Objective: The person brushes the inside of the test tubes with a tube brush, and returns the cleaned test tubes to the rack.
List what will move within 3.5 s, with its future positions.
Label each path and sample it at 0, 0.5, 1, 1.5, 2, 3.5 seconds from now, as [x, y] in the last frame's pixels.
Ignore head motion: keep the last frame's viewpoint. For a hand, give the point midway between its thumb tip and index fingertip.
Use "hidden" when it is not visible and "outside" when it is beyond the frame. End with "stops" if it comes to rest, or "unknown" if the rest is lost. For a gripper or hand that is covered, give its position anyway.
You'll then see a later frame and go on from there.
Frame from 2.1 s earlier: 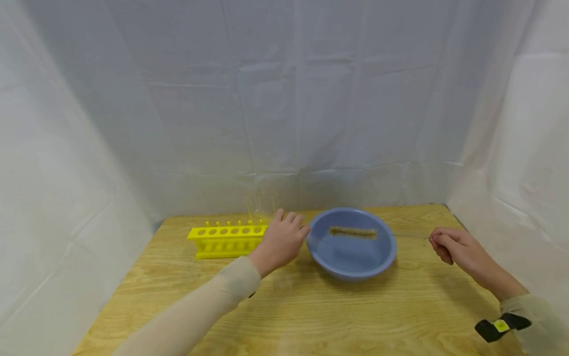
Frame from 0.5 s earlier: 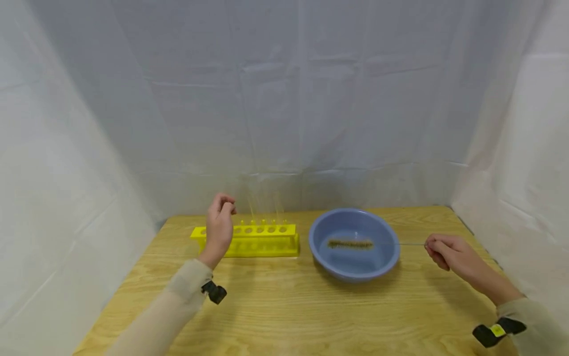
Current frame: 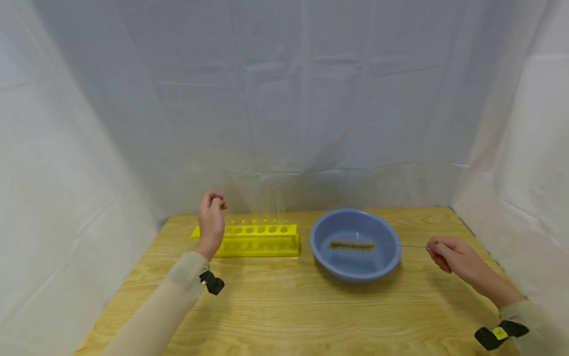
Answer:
tube brush with wire handle: [371, 246] [373, 247] [372, 248] [373, 247] [370, 252] [369, 258]
clear glass test tube: [216, 196] [216, 198] [217, 208] stops
left hand: [217, 197] [220, 203] [224, 213] [226, 216] [226, 218] [248, 218]

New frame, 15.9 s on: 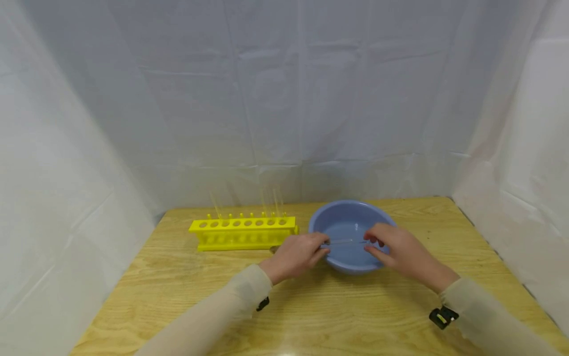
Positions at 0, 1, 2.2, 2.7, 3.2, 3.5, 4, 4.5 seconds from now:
right hand: [353, 242] [362, 243] [358, 242] [356, 245] [363, 246] [365, 241] [356, 245] [358, 249]

